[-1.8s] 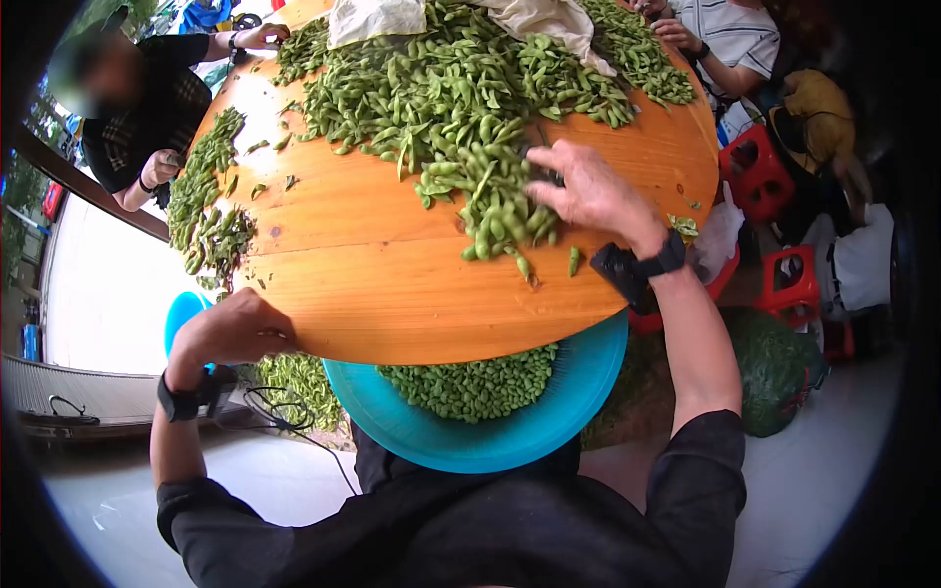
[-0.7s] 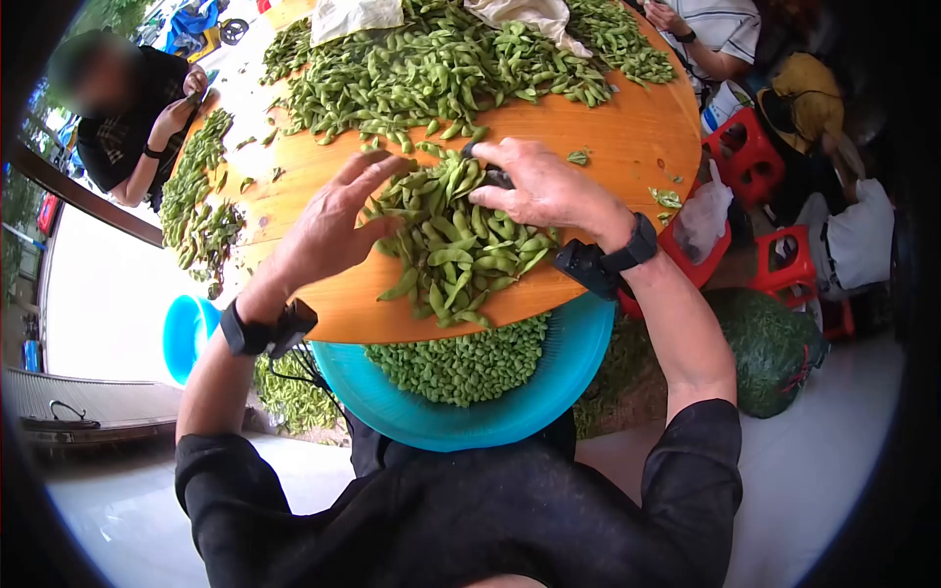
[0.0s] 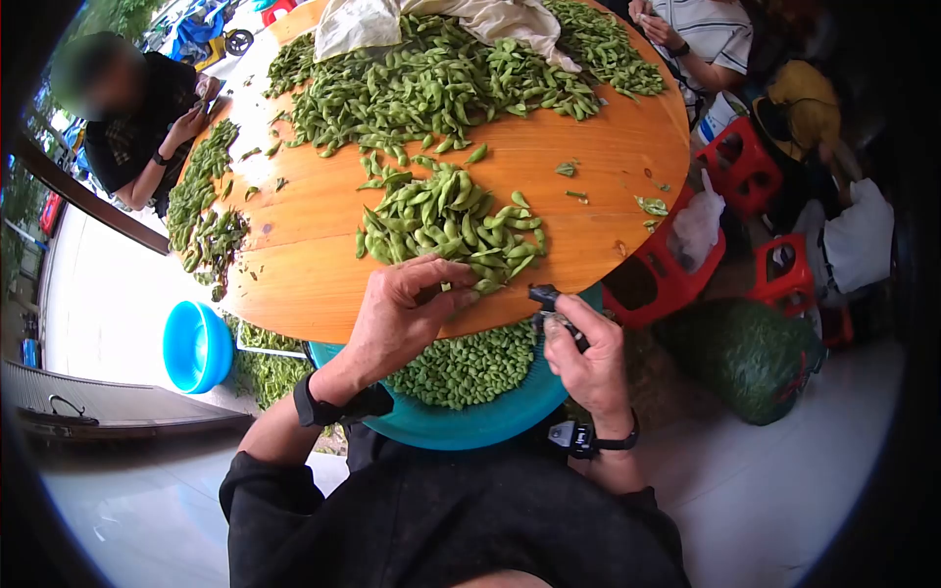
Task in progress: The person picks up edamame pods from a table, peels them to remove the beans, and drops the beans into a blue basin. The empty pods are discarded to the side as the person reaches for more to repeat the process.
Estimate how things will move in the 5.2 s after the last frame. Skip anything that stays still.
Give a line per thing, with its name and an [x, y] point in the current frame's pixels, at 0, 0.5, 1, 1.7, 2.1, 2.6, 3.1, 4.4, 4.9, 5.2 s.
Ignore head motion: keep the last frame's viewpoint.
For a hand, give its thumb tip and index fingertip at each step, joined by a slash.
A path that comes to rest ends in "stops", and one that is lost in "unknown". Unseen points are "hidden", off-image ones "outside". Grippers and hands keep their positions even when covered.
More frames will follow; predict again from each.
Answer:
small black peeling tool: [548, 301] [516, 303] [519, 322] [499, 318] [505, 318] [505, 319] [630, 355] [504, 340] [494, 348] [493, 344]
green edamame pod: [473, 287] [500, 315] [507, 340] [492, 335] [488, 326] [482, 327] [612, 371] hidden hidden hidden
left hand: [468, 296]/[469, 274] [491, 318]/[489, 318] [494, 341]/[493, 339] [487, 331]/[488, 330] [479, 328]/[494, 326] [476, 337]/[487, 315] [458, 379]/[475, 369] [485, 363]/[484, 365] [491, 363]/[478, 362] [479, 362]/[472, 364]
right hand: [547, 325]/[541, 303] [518, 327]/[512, 307] [527, 346]/[514, 334] [501, 336]/[501, 317] [503, 335]/[504, 318] [506, 339]/[505, 319] [631, 373]/[627, 364] [513, 357]/[496, 346] [499, 366]/[496, 349] [496, 363]/[493, 349]

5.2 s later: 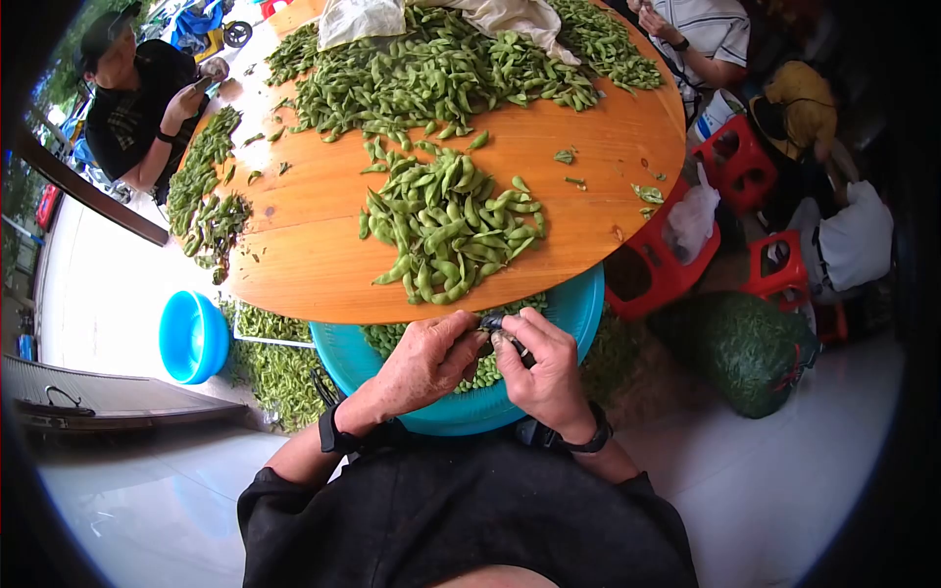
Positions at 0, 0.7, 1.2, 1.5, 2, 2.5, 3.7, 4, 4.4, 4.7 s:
small black peeling tool: [496, 322] [610, 326] [512, 305] [511, 299] [500, 300] [501, 291] [505, 308] [509, 315] [497, 326] [665, 310]
green edamame pod: hidden hidden hidden hidden hidden [487, 303] [497, 324] [497, 327] [482, 339] [644, 314]
left hand: [481, 340]/[475, 342] [431, 280]/[447, 262] [434, 280]/[446, 256] [438, 272]/[443, 257] [433, 265]/[443, 242] [471, 312]/[471, 306] [492, 327]/[490, 325] [489, 327]/[489, 320] [475, 346]/[482, 335] [442, 409]/[457, 382]
right hand: [498, 341]/[495, 326] [616, 345]/[612, 331] [519, 320]/[512, 304] [517, 316]/[510, 302] [504, 312]/[495, 299] [504, 314]/[488, 296] [510, 329]/[510, 308] [503, 341]/[509, 319] [496, 341]/[499, 328] [655, 325]/[655, 314]

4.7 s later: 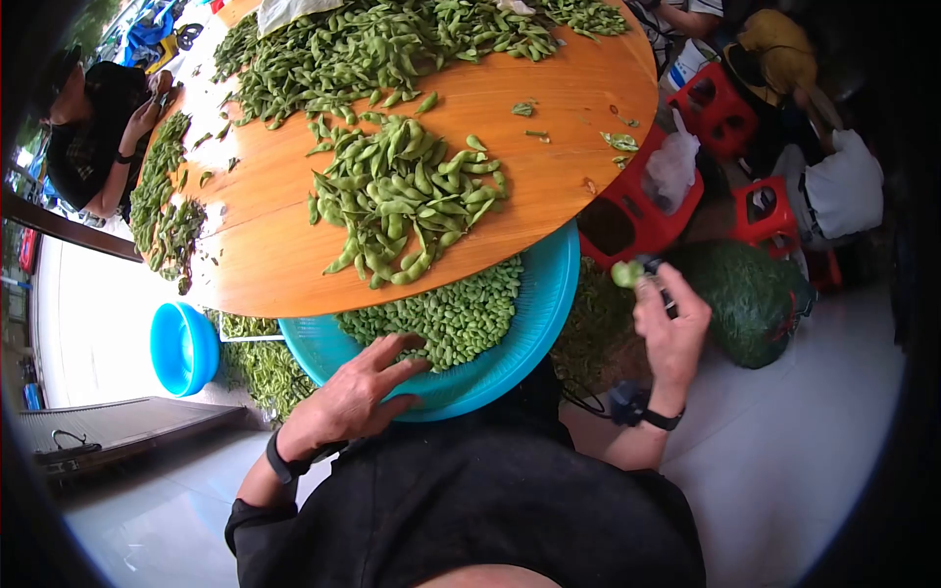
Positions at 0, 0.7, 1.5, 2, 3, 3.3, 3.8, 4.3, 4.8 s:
small black peeling tool: [650, 268] [585, 274] [603, 249] [491, 264] [474, 274] [466, 276] [467, 280] [471, 262] [488, 261]
green edamame pod: hidden hidden hidden hidden [464, 272] [466, 294] [455, 290] [450, 268] [469, 274]
left hand: [416, 396]/[427, 365] [335, 400]/[336, 392] [387, 280]/[389, 263] [396, 286]/[396, 272] [444, 287]/[440, 297] [444, 296]/[447, 314] [441, 293]/[440, 281] [454, 289]/[464, 280] [458, 266]/[486, 261]
right hand: [639, 285]/[638, 272] [556, 273]/[572, 257] [587, 267]/[599, 249] [500, 283]/[491, 259] [478, 285]/[454, 275] [482, 299]/[460, 292] [475, 301]/[468, 280] [474, 289]/[469, 263] [496, 285]/[492, 262]

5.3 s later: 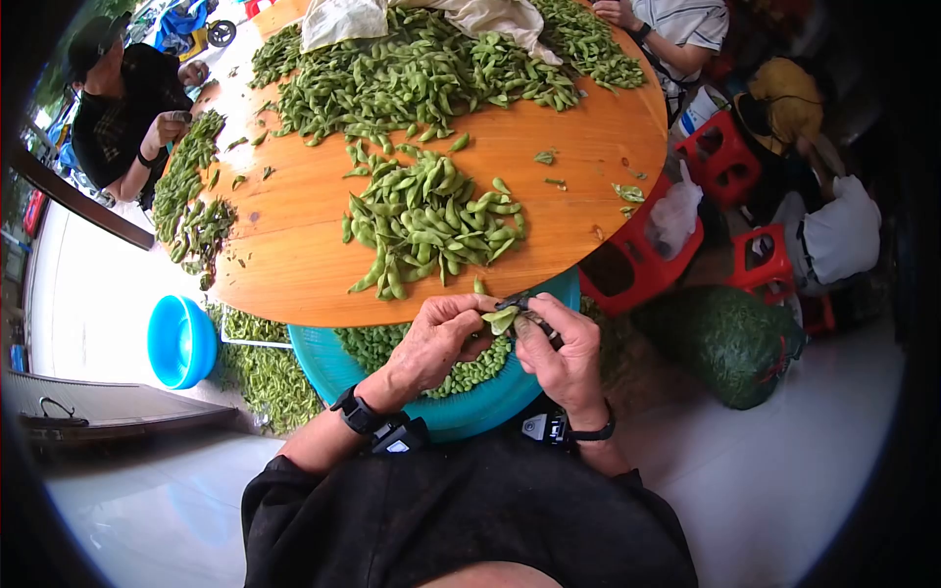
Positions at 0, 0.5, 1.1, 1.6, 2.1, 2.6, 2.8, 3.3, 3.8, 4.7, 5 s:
small black peeling tool: [519, 304] [636, 312] [516, 300] [516, 300] [499, 301] [465, 318] [458, 319] [630, 321] [506, 295] [469, 322] [473, 313]
green edamame pod: [479, 287] [493, 291] [510, 297] [510, 296] [506, 305] [462, 324] [454, 323] [620, 323] hidden hidden hidden
green edamame pod: hidden hidden hidden hidden hidden hidden hidden hidden [395, 268] [466, 338] [466, 326]
left hand: [483, 313]/[504, 314] [469, 298]/[487, 288] [493, 311]/[488, 306] [495, 311]/[485, 288] [492, 320]/[494, 296] [451, 337]/[463, 305] [441, 332]/[454, 298] [408, 302]/[390, 291] [389, 281]/[386, 259] [453, 344]/[451, 345] [469, 338]/[460, 329]
right hand: [519, 324]/[514, 314] [633, 326]/[634, 306] [519, 317]/[503, 304] [521, 315]/[502, 302] [517, 318]/[500, 315] [471, 337]/[469, 321] [467, 337]/[462, 319] [632, 332]/[634, 314] [512, 311]/[507, 289] [483, 340]/[466, 329] [478, 332]/[469, 320]

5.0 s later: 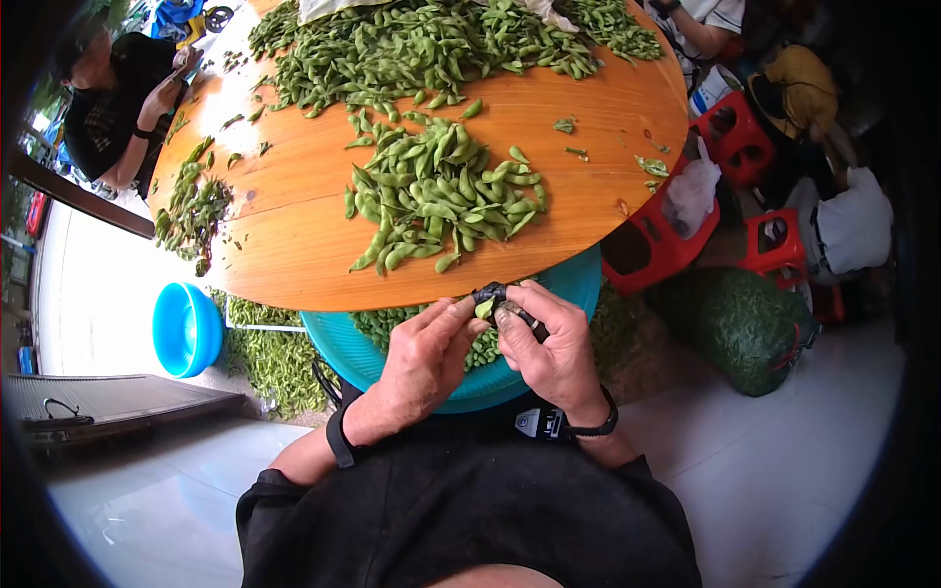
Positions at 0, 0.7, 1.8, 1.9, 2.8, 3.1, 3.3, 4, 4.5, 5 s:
small black peeling tool: [493, 294] [492, 302] [499, 306] [492, 308] [528, 288] [495, 296] [496, 300] [489, 309] [487, 292] [654, 307]
green edamame pod: hidden hidden hidden hidden [468, 288] [484, 304] [485, 308] [482, 319] [480, 304] hidden
left hand: [487, 322]/[477, 312] [476, 314]/[484, 333] [471, 321]/[478, 326] [470, 324]/[474, 323] [464, 301]/[461, 288] [479, 318]/[465, 304] [480, 319]/[462, 298] [483, 334]/[482, 301] [460, 322]/[482, 274] [404, 275]/[406, 253]
right hand: [498, 316]/[488, 302] [498, 318]/[497, 302] [493, 325]/[492, 311] [489, 328]/[489, 312] [534, 314]/[521, 293] [501, 318]/[481, 304] [503, 323]/[485, 313] [497, 330]/[490, 313] [492, 310]/[489, 294] [657, 328]/[655, 307]

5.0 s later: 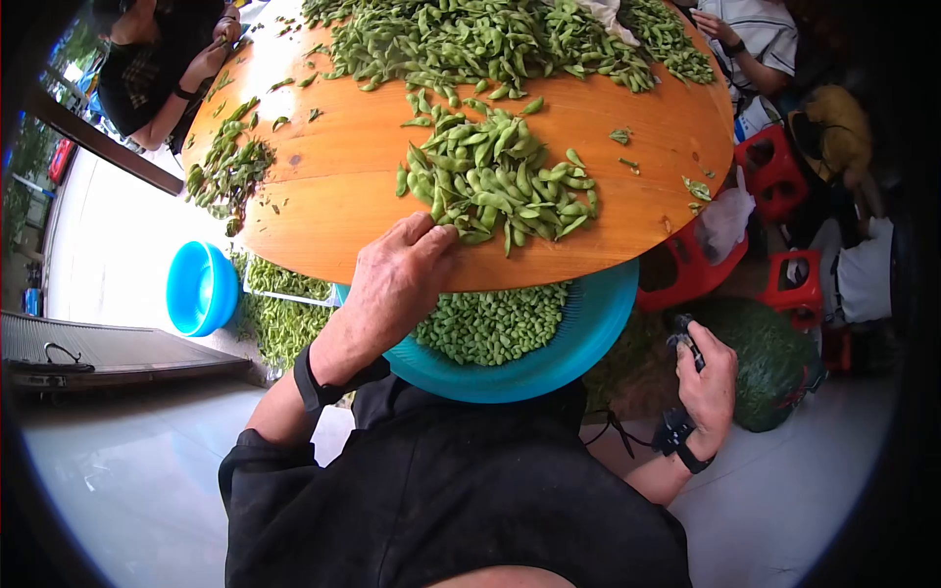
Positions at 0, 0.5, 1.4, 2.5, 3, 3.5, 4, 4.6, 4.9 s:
small black peeling tool: [684, 326] [537, 280] [523, 274] [551, 286] [647, 307] [521, 279] [517, 298] [519, 295] [518, 290]
green edamame pod: hidden [475, 241] [529, 282] [539, 298] hidden hidden hidden hidden hidden
green edamame pod: hidden hidden hidden hidden hidden [499, 290] [517, 317] [512, 310] [507, 303]
left hand: [452, 261]/[458, 239] [450, 262]/[459, 240] [517, 291]/[503, 280] [510, 320]/[533, 289] [451, 251]/[462, 227] [490, 311]/[482, 295] [501, 332]/[491, 326] [513, 329]/[505, 318] [496, 313]/[500, 303]
right hand: [684, 347]/[685, 327] [544, 305]/[533, 285] [533, 294]/[519, 277] [557, 305]/[557, 290] [652, 329]/[649, 308] [525, 306]/[508, 287] [536, 324]/[517, 311] [524, 319]/[517, 301] [519, 312]/[512, 299]

